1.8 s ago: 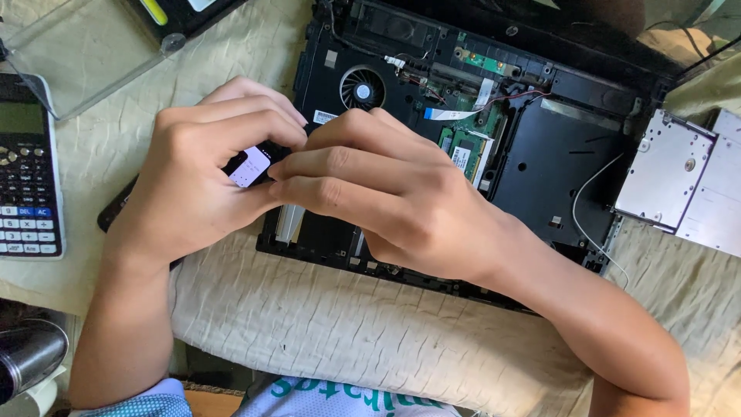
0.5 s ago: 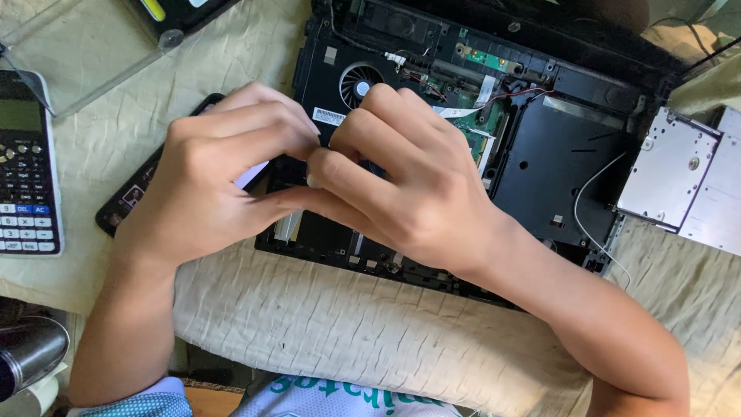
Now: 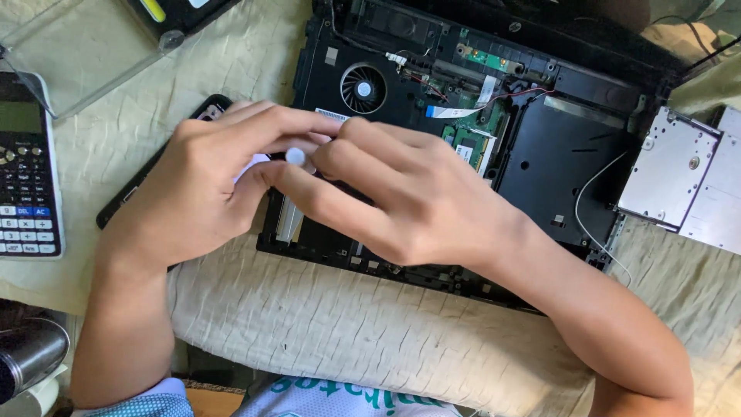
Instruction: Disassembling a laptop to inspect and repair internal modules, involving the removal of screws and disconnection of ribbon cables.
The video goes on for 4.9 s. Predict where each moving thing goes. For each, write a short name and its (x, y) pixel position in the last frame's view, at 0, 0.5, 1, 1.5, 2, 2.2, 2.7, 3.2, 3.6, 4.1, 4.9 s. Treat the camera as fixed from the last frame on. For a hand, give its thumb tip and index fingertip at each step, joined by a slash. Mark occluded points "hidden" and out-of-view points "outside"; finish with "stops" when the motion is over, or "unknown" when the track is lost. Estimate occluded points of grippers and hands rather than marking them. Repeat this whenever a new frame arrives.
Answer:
small white precision screwdriver: (295, 158) hidden hidden hidden (307, 172) (307, 171) (306, 169) (306, 167) (307, 169) (308, 172) (311, 165)
left hand: (292, 172)/(329, 126) (326, 201)/(329, 113) (325, 203)/(325, 104) (292, 189)/(324, 130) (304, 183)/(319, 127) (303, 182)/(327, 131) (300, 187)/(321, 128) (302, 183)/(318, 133) (296, 179)/(325, 142) (291, 181)/(325, 131) (291, 173)/(314, 145)
right hand: (305, 175)/(277, 167) (302, 171)/(310, 161) (308, 177)/(314, 156) (326, 185)/(291, 163) (299, 179)/(288, 132) (332, 172)/(304, 158) (301, 167)/(329, 169) (295, 171)/(331, 155) (322, 173)/(307, 168) (319, 145)/(304, 159) (325, 147)/(307, 155)

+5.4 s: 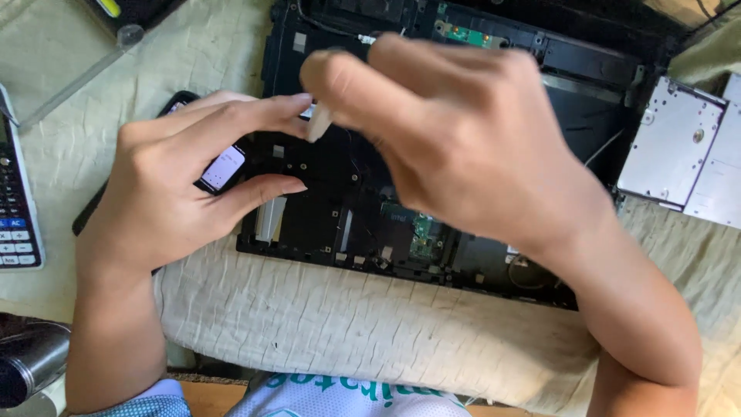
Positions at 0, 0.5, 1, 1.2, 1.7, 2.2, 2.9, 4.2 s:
small white precision screwdriver: (320, 120) (465, 130) (531, 203) (546, 202) (554, 203) hidden hidden hidden
left hand: (303, 186)/(307, 102) (312, 189)/(319, 104) (331, 218)/(352, 185) (452, 344)/(452, 341) (505, 406)/(501, 393) (496, 229)/(497, 237) (489, 195)/(520, 167) (483, 173)/(506, 160)
right hand: (351, 86)/(335, 79) (449, 126)/(492, 142) (533, 189)/(562, 197) (550, 190)/(579, 201) (574, 213)/(593, 206) (565, 208)/(589, 217) (543, 193)/(544, 173) (556, 165)/(566, 162)

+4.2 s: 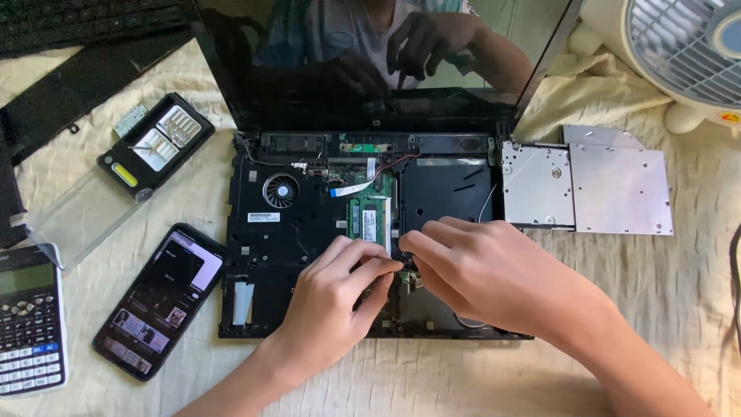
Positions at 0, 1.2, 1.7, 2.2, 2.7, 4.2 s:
right hand: (424, 261)/(425, 257) (404, 258)/(416, 251) (413, 268)/(405, 251) (413, 264)/(400, 249) (412, 272)/(368, 236) (405, 265)/(412, 259)

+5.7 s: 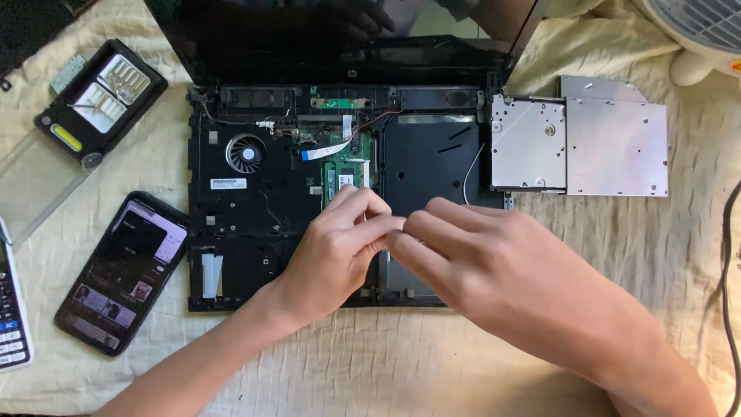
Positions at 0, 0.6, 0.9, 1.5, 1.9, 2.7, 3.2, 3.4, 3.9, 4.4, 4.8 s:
left hand: (389, 232)/(408, 226) (387, 233)/(403, 230) (385, 236)/(391, 222) (400, 243)/(399, 219) (389, 239)/(401, 232) (390, 241)/(398, 215) (386, 236)/(388, 219) (388, 236)/(396, 213) (377, 246)/(383, 210) (377, 239)/(385, 216) (372, 251)/(390, 221)
right hand: (442, 266)/(414, 246) (435, 252)/(412, 239) (383, 225)/(418, 228) (396, 230)/(414, 229) (438, 261)/(405, 233) (391, 222)/(432, 231) (401, 222)/(389, 193) (423, 232)/(395, 201) (391, 230)/(414, 223) (373, 231)/(425, 233) (368, 218)/(439, 239)

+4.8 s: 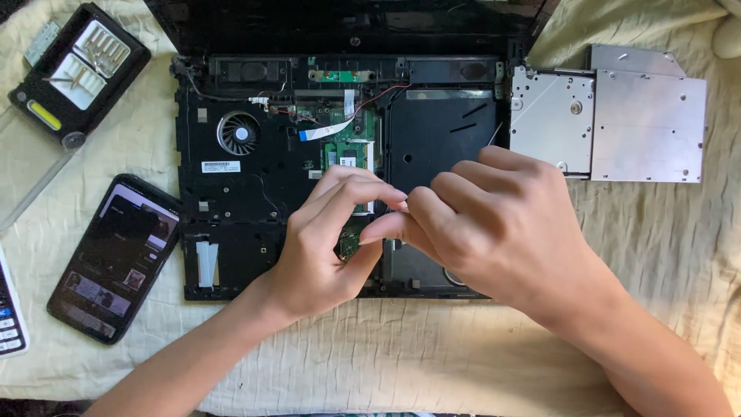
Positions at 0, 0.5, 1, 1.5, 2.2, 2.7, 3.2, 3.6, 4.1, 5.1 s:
left hand: (377, 235)/(398, 204) (377, 234)/(401, 208) (397, 228)/(400, 215) (388, 223)/(404, 218) (391, 221)/(402, 210) (393, 224)/(407, 216) (400, 222)/(402, 212) (396, 217)/(395, 205) (403, 223)/(399, 209) (383, 225)/(401, 220)
right hand: (373, 201)/(453, 227) (381, 193)/(449, 229) (395, 206)/(436, 235) (391, 203)/(435, 229) (386, 198)/(435, 226) (380, 190)/(436, 223) (376, 202)/(433, 230) (383, 198)/(444, 223) (371, 203)/(441, 226) (359, 205)/(432, 235)

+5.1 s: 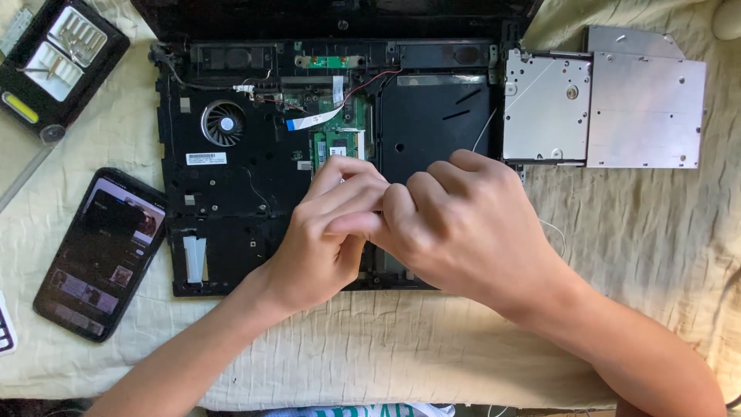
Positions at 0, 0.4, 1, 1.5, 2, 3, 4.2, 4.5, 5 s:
small white precision screwdriver: hidden hidden hidden (387, 233) (395, 223) hidden (414, 208) stops
left hand: (376, 217)/(394, 213) (379, 225)/(388, 210) (375, 221)/(395, 214) (377, 223)/(397, 213) (391, 223)/(402, 211) (397, 221)/(411, 208) (401, 214)/(411, 198) stops
right hand: (350, 197)/(426, 228) (341, 218)/(417, 237) (364, 202)/(429, 228) (367, 219)/(421, 227) (358, 222)/(430, 215) (403, 206)/(430, 222) (407, 189)/(459, 226) (404, 189)/(455, 223) (405, 190)/(449, 217)

